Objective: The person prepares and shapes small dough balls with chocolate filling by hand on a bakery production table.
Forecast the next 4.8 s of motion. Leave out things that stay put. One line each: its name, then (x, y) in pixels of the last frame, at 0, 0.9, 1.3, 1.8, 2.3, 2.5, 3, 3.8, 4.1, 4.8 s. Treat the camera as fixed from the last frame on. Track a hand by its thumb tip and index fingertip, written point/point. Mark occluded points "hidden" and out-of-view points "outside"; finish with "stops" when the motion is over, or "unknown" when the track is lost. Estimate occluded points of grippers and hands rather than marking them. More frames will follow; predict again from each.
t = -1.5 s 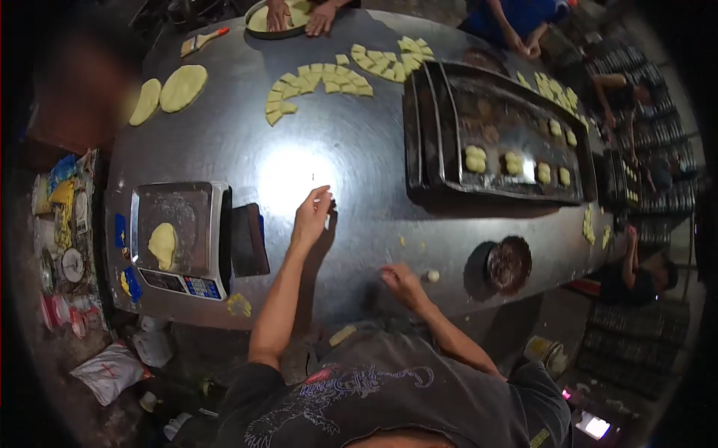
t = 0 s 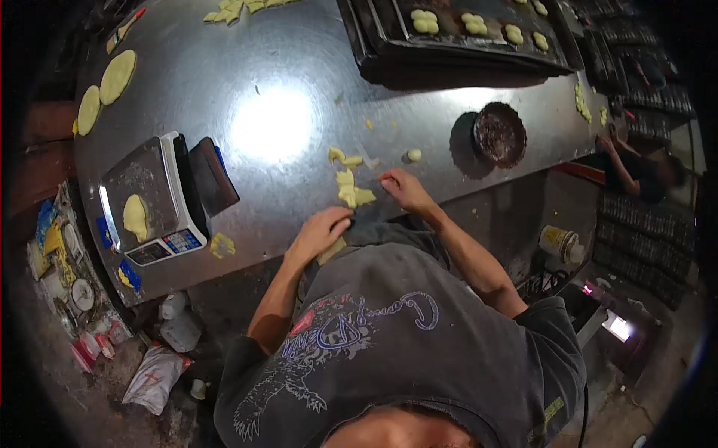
yellow dough piece with chocolate filling: (365, 197) (407, 205) (486, 174) (511, 169) (491, 148) (499, 157) (459, 169) (475, 190) (514, 168) (482, 199)
left hand: (347, 223)/(350, 215) (393, 180)/(395, 168) (516, 182)/(502, 141) (508, 190)/(502, 156) (483, 185)/(479, 172) (489, 180)/(484, 163) (457, 181)/(450, 155) (471, 161)/(470, 164) (515, 180)/(516, 159) (472, 196)/(481, 191)
right hand: (384, 183)/(383, 179) (412, 201)/(403, 196) (482, 179)/(481, 168) (513, 162)/(510, 160) (495, 139)/(490, 140) (513, 148)/(500, 144) (471, 180)/(461, 161) (482, 199)/(487, 191) (517, 166)/(510, 157) (480, 181)/(474, 183)

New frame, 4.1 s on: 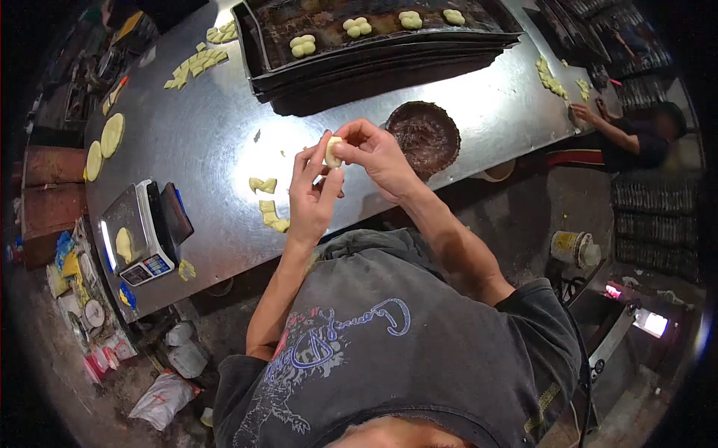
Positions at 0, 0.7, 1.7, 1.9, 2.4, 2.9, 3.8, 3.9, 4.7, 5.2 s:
yellow dough piece with chocolate filling: (333, 151) (317, 193) (310, 180) (313, 179) (309, 183) (301, 183) (331, 184) stops
yellow dough piece with chocolate filling: (269, 185) (269, 185) (269, 185) (269, 185) (269, 185) (269, 185) (269, 185) (269, 185) (247, 219) (354, 193)
left hand: (333, 164)/(338, 141) (274, 193)/(327, 189) (307, 195)/(299, 165) (313, 187)/(307, 158) (278, 162)/(325, 171) (266, 170)/(315, 168) (215, 244)/(225, 232) (213, 246)/(224, 234) (210, 210)/(223, 188) (384, 200)/(379, 161)
right hand: (335, 147)/(338, 141) (300, 177)/(306, 182) (310, 183)/(308, 166) (314, 178)/(315, 169) (312, 179)/(316, 170) (303, 186)/(293, 171) (327, 193)/(320, 171) (310, 191)/(301, 172) (249, 237)/(239, 215) (364, 175)/(352, 171)

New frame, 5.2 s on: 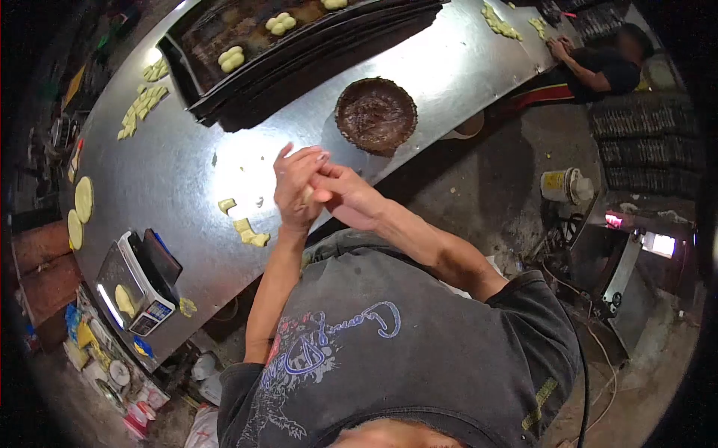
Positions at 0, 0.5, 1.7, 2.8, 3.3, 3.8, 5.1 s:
yellow dough piece with chocolate filling: (307, 195) hidden (257, 184) (238, 182) hidden hidden (303, 174)
yellow dough piece with chocolate filling: (227, 205) (227, 205) (227, 205) (227, 205) (227, 205) (227, 205) (216, 194)
left hand: (335, 197)/(320, 158) (336, 151)/(366, 152) (218, 203)/(230, 194) (210, 188)/(202, 164) (220, 199)/(217, 176) (190, 209)/(234, 193) (247, 246)/(242, 239)
right hand: (311, 175)/(301, 174) (387, 130)/(384, 127) (252, 166)/(247, 177) (230, 201)/(229, 193) (217, 189)/(220, 182) (217, 205)/(213, 192) (220, 215)/(213, 211)

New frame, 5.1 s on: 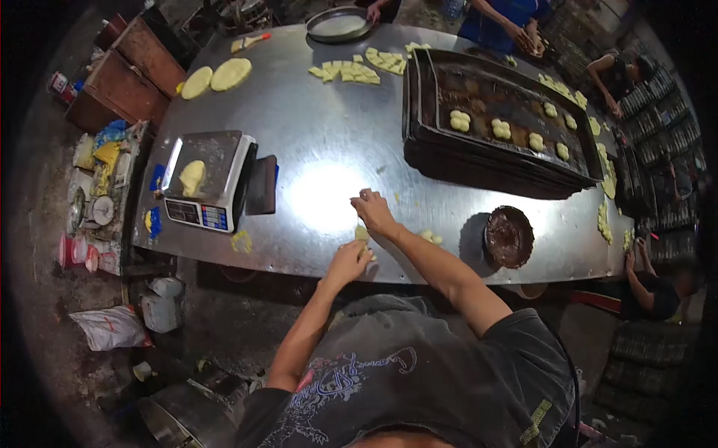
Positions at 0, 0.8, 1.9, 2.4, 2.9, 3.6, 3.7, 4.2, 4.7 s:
yellow dough piece with chocolate filling: (365, 194) (442, 226) (500, 241) (465, 226) (464, 207) (453, 226) (448, 226) stops
left hand: (371, 253)/(366, 244) (461, 215)/(460, 193) (484, 235)/(479, 239) (466, 217)/(469, 219) (462, 216)/(464, 198) (465, 220)/(459, 194) (465, 216)/(459, 193) (470, 221)/(472, 209) (446, 213)/(463, 228)
right hand: (358, 211)/(354, 203) (458, 232)/(454, 226) (515, 235)/(508, 239) (492, 221)/(483, 220) (481, 230)/(484, 204) (471, 230)/(464, 221) (468, 232)/(466, 223) (473, 217)/(471, 217) (458, 229)/(466, 220)

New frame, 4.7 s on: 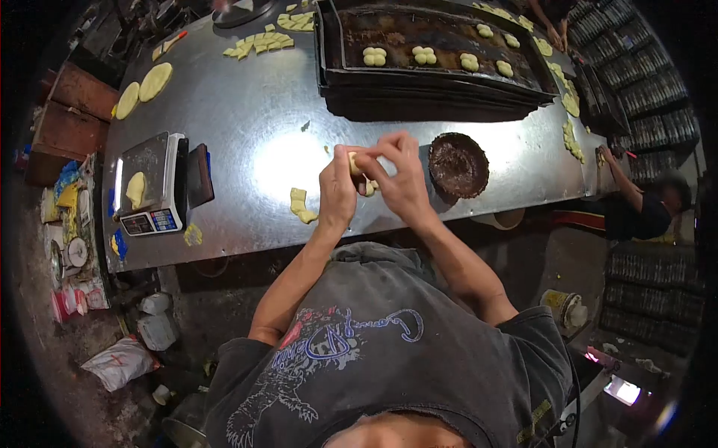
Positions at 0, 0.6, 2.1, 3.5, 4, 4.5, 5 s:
small filled dough ball: (364, 181) (364, 181) hidden (529, 72) stops
yellow dough piece with chocolate filling: (366, 189) (366, 189) hidden (530, 77) stops
yellow dough piece with chocolate filling: (375, 184) (375, 184) hidden (536, 74) stops
yellow dough piece with chocolate filling: (356, 164) (379, 151) hidden (533, 72) stops
yellow dough piece with chocolate filling: (298, 195) (298, 195) (298, 195) (298, 195) (298, 195) (297, 196) (351, 147)
left hand: (338, 146)/(371, 159) (358, 168)/(353, 156) (352, 190)/(349, 181) (360, 231)/(353, 228) (320, 206)/(311, 197) (298, 213)/(296, 204) (304, 200)/(302, 195)
right hand: (363, 161)/(369, 149) (377, 158)/(377, 142) (359, 195)/(367, 170) (537, 69)/(544, 70) (420, 119)/(415, 115) (300, 190)/(293, 187) (347, 147)/(349, 147)

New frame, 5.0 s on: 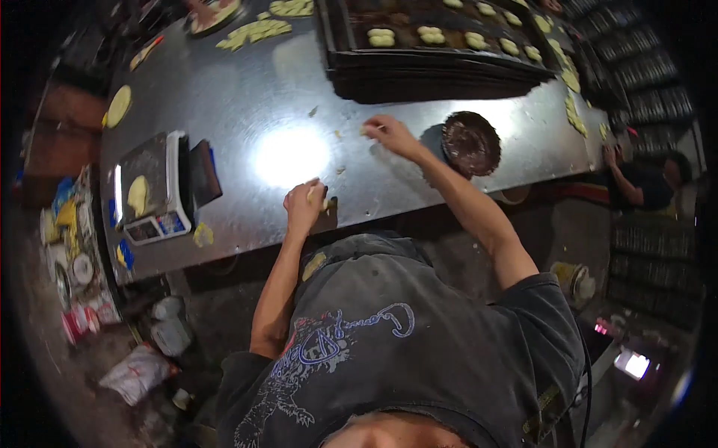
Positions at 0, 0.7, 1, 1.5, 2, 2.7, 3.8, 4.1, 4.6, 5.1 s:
yellow dough piece with chocolate filling: (366, 130) (455, 163) (467, 154) (492, 136) (431, 113) (366, 127) (418, 133) (391, 133) (385, 150) (385, 150)
cut yellow dough piece: (324, 204) (324, 204) (324, 204) (324, 204) (324, 204) (324, 204) (324, 204) (324, 204) (324, 204) (344, 221)
left hand: (321, 188)/(318, 182) (489, 176)/(482, 142) (436, 145)/(447, 159) (447, 140)/(454, 148) (435, 126)/(432, 115) (356, 109)/(371, 120) (391, 114)/(442, 114) (349, 131)/(405, 123) (290, 204)/(293, 200) (319, 207)/(318, 200)
right hand: (364, 130)/(364, 130) (470, 151)/(458, 144) (473, 152)/(472, 152) (510, 125)/(500, 126) (453, 126)/(443, 105) (366, 144)/(367, 134) (425, 113)/(422, 100) (401, 125)/(396, 113) (355, 195)/(349, 187) (340, 224)/(340, 223)

